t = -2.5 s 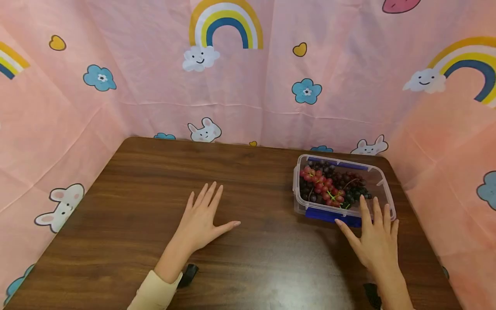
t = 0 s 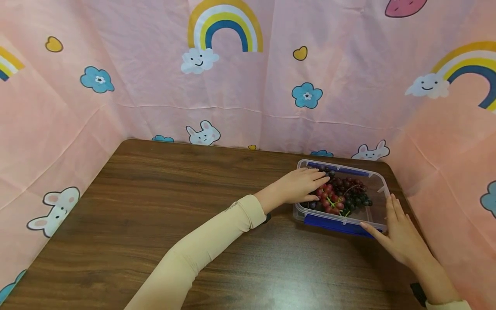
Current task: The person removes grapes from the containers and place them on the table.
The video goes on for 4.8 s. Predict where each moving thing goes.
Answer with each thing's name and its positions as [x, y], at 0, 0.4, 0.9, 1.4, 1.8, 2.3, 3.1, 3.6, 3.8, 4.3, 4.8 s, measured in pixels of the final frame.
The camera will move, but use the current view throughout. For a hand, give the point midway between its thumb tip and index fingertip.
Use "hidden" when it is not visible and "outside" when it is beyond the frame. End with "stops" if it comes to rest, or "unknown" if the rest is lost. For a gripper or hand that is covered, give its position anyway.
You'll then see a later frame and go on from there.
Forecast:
light red grape bunch with green stem: [326, 194] [326, 194] [326, 194] [325, 197] [328, 192] [328, 185] [311, 180] [298, 178] [292, 176] [278, 173] [267, 172]
left hand: [316, 189] [320, 194] [319, 196] [319, 195] [321, 189] [323, 181] [304, 175] [291, 173] [285, 171] [271, 168] [259, 168]

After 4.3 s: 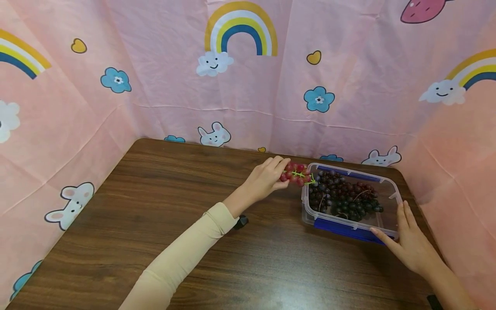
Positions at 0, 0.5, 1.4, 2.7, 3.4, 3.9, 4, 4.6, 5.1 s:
light red grape bunch with green stem: [292, 173] [281, 172] [255, 168] [221, 165] [207, 166] [202, 170] [202, 170] [201, 173] [200, 176]
left hand: [281, 170] [270, 169] [243, 167] [211, 165] [197, 166] [191, 170] [191, 170] [192, 172] [191, 176]

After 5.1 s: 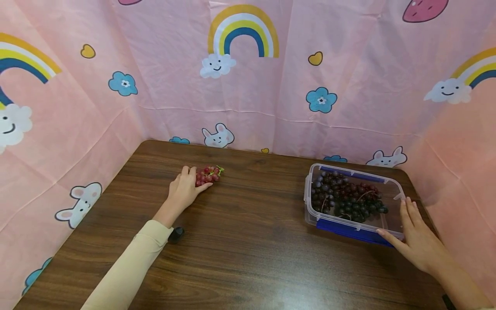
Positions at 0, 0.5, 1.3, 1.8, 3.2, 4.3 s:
left hand: [195, 176] [194, 176] [206, 190] [229, 193] [294, 190] [321, 188]

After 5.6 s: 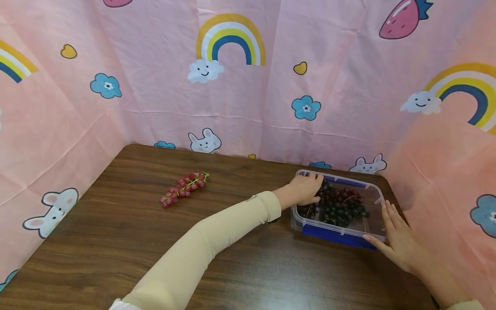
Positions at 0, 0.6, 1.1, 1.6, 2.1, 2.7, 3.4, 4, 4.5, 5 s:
dark purple grape bunch: [319, 194] [319, 194] [318, 195] [320, 192] [322, 190] [321, 186] [315, 180] [308, 172] [302, 167] [292, 165]
left hand: [313, 188] [310, 193] [314, 190] [316, 189] [319, 185] [321, 178] [319, 166] [311, 157] [305, 152] [294, 148]

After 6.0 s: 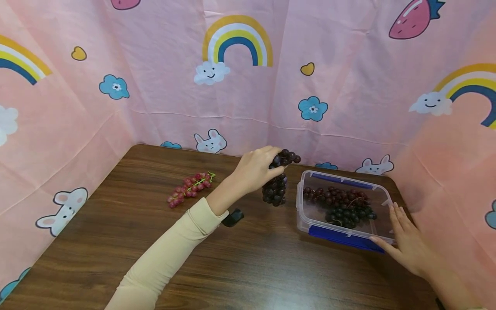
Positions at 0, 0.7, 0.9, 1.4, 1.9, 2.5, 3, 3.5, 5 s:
dark purple grape bunch: [276, 177] [270, 191] [268, 195] [263, 201] [260, 200] [257, 197] [256, 197] [259, 189] [259, 189]
left hand: [275, 159] [266, 175] [265, 179] [258, 183] [253, 180] [253, 179] [253, 178] [246, 180] [282, 205]

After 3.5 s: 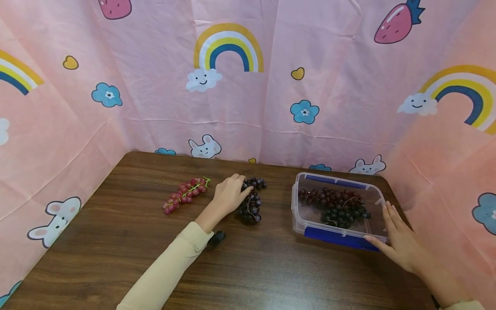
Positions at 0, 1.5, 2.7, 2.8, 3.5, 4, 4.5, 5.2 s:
left hand: [241, 183] [277, 208] [311, 207] [314, 207] [317, 201] [325, 201] [328, 199] [332, 199]

